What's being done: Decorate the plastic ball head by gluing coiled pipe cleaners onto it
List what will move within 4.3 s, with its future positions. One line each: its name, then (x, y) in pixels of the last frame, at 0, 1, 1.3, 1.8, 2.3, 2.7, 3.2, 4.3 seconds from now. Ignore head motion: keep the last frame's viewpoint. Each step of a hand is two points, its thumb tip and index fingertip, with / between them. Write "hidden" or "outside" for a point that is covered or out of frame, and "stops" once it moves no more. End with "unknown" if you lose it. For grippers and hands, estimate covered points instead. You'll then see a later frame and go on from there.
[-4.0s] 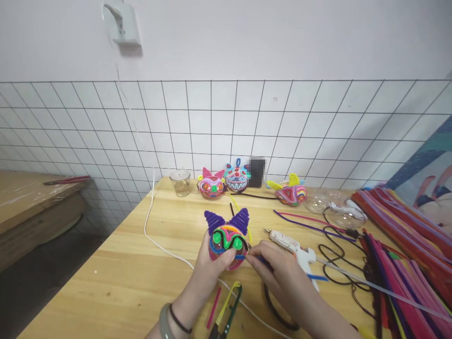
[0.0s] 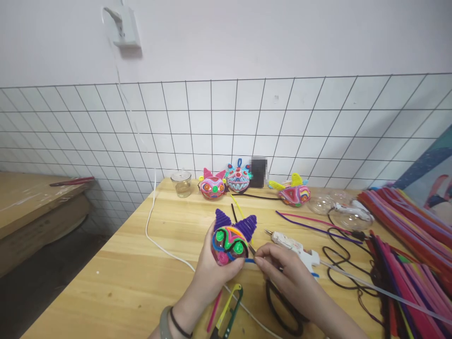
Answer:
decorated ball head with purple ears: (230, 245) (219, 238) (222, 240) (234, 249) (232, 249) (219, 239) (206, 231) (219, 240)
blue pipe cleaner: (253, 261) (247, 245) (252, 250) (260, 264) (262, 263) (258, 249) (241, 232) (288, 257)
left hand: (243, 257)/(220, 221) (227, 240)/(220, 226) (229, 243)/(223, 229) (242, 259)/(236, 235) (243, 259)/(233, 236) (234, 247)/(214, 226) (216, 235)/(204, 222) (234, 247)/(217, 228)
right hand: (256, 258)/(255, 267) (260, 260)/(256, 256) (258, 257)/(253, 251) (256, 265)/(251, 266) (256, 260)/(255, 266) (256, 277)/(251, 280) (251, 282)/(244, 288) (248, 252)/(245, 247)

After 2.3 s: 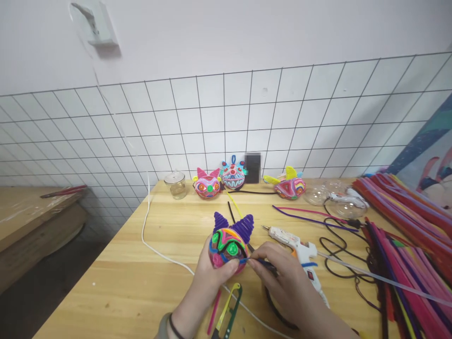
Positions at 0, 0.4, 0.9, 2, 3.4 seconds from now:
decorated ball head with purple ears: (228, 250) (215, 240) (201, 234) (214, 242) (196, 230)
blue pipe cleaner: (258, 262) (254, 247) (236, 232) (283, 255) (206, 208)
left hand: (238, 260)/(229, 236) (229, 248)/(209, 228) (211, 237)/(199, 224) (230, 248)/(212, 230) (180, 228)/(195, 218)
right hand: (252, 259)/(251, 266) (252, 278)/(247, 281) (248, 283)/(241, 290) (243, 253)/(240, 247) (335, 318)/(326, 316)

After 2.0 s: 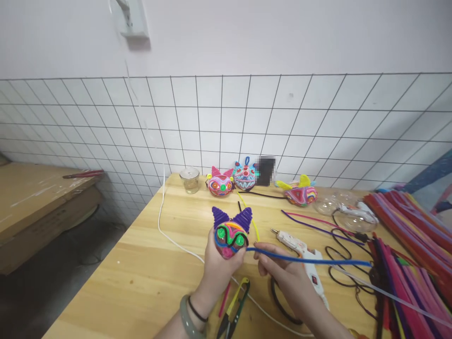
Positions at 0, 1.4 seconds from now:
decorated ball head with purple ears: (231, 239) (214, 227)
blue pipe cleaner: (297, 259) (223, 207)
left hand: (246, 246)/(228, 228) (201, 223)/(213, 215)
right hand: (259, 253)/(255, 247) (337, 318)/(329, 315)

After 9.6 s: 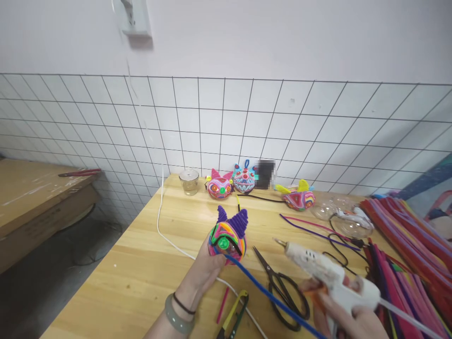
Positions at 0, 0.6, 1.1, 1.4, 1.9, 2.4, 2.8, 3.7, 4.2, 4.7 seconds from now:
decorated ball head with purple ears: (227, 242) (232, 245) (237, 248) (237, 248) (237, 248) (236, 246) (235, 244) (234, 245) (235, 245) (244, 259)
blue pipe cleaner: (272, 297) (278, 302) (266, 271) (258, 267) (250, 263) (247, 258) (245, 257) (278, 315) (278, 317) (246, 274)
white hot glue gun: (332, 277) (309, 260) stops
left hand: (224, 260)/(232, 230) (236, 261)/(234, 231) (244, 265)/(236, 231) (244, 266)/(235, 231) (243, 263)/(236, 233) (239, 256)/(236, 234) (239, 252)/(234, 234) (238, 251)/(235, 236) (238, 250)/(236, 238) (262, 279)/(237, 231)
right hand: (311, 278)/(305, 283) (301, 261)/(314, 284) (257, 268)/(254, 276) (256, 262)/(255, 273) (252, 259)/(254, 273) (252, 254)/(255, 270) (250, 252)/(253, 268) (250, 257)/(257, 270) (249, 256)/(256, 270) (259, 270)/(252, 268)

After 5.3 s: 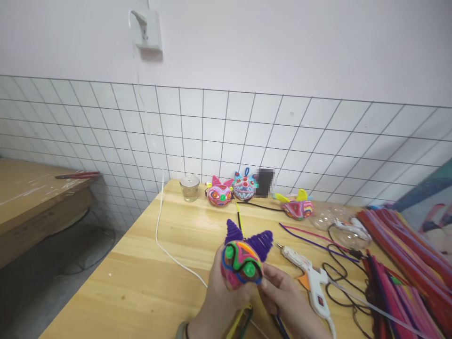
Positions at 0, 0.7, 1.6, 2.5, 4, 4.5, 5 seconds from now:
decorated ball head with purple ears: (242, 264) (242, 255) (242, 260) (243, 260) (219, 244) (212, 240) (223, 249)
blue pipe cleaner: (254, 281) (251, 272) (247, 272) (248, 273) (245, 254) (243, 253) (248, 256)
black scissors: (278, 322) (278, 322) (278, 322) (278, 322) hidden hidden (278, 297)
left hand: (255, 270)/(245, 246) (247, 264)/(236, 238) (255, 274)/(224, 233) (255, 275)/(230, 235) (227, 255)/(206, 227) (223, 246)/(195, 224) (233, 259)/(204, 229)
right hand: (258, 277)/(250, 280) (256, 268)/(248, 275) (255, 271)/(246, 274) (254, 272)/(247, 279) unknown

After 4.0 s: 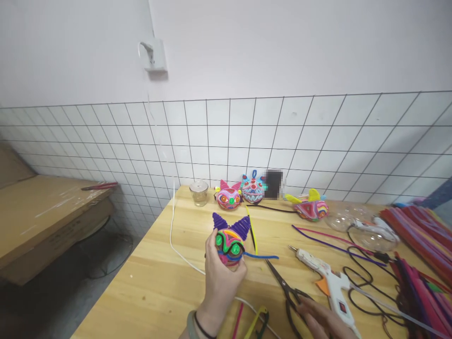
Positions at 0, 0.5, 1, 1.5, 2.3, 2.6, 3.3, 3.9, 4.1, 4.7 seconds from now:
decorated ball head with purple ears: (230, 247) (223, 243) (234, 251) (245, 258) (274, 269) (280, 272) (286, 272) (282, 264) (281, 262) (274, 260)
blue pipe cleaner: (256, 256) (254, 255) (258, 257) (252, 270) (289, 283) (296, 286) (304, 282) (300, 272) (304, 287) (299, 288)
black scissors: hidden hidden (292, 299) (308, 315) stops
left hand: (239, 257)/(216, 230) (233, 248)/(205, 227) (244, 261)/(215, 232) (259, 269)/(229, 236) (267, 282)/(241, 240) (270, 290)/(247, 242) (266, 286)/(253, 244) (245, 261)/(249, 243) (247, 259)/(252, 267) (243, 257)/(248, 277)

